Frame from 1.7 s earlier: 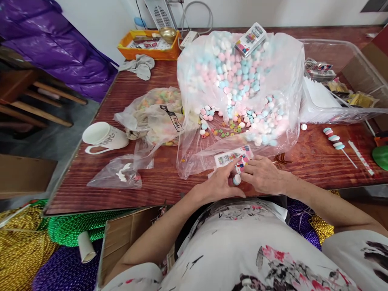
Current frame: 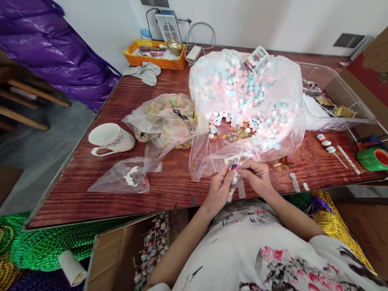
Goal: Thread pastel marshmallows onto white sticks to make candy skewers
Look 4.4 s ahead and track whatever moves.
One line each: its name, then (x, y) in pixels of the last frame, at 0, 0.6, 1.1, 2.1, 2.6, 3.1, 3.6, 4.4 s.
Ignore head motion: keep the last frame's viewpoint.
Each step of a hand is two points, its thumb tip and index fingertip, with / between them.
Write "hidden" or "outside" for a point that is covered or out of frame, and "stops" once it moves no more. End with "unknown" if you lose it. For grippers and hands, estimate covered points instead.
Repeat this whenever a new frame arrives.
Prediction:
marshmallow skewer in clear printed wrapper: (233, 183) (224, 203) (259, 191) (238, 185) (250, 191) (253, 182) (245, 176) (247, 176)
gold twist tie: hidden hidden hidden hidden hidden hidden (277, 167) (256, 174)
left hand: (236, 173)/(237, 167) (237, 186)/(232, 196) (256, 193)/(255, 196) (245, 172)/(243, 173) (262, 179)/(259, 187) (252, 185)/(252, 190) (250, 176)/(252, 177) (251, 175)/(251, 182)
right hand: (238, 173)/(239, 176) (241, 186)/(233, 185) (259, 189)/(260, 195) (279, 156)/(276, 159) (268, 177)/(261, 177) (268, 175)/(267, 176) (279, 169)/(278, 172) (257, 178)/(257, 176)

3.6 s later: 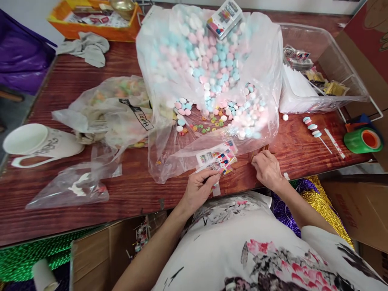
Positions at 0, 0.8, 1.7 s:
gold twist tie: (253, 161) (225, 173) (223, 172)
left hand: (219, 175)/(223, 175) (217, 176)/(219, 183) (223, 174)/(225, 180)
right hand: (255, 163)/(254, 167) (226, 178)/(226, 175) (227, 178)/(228, 176)

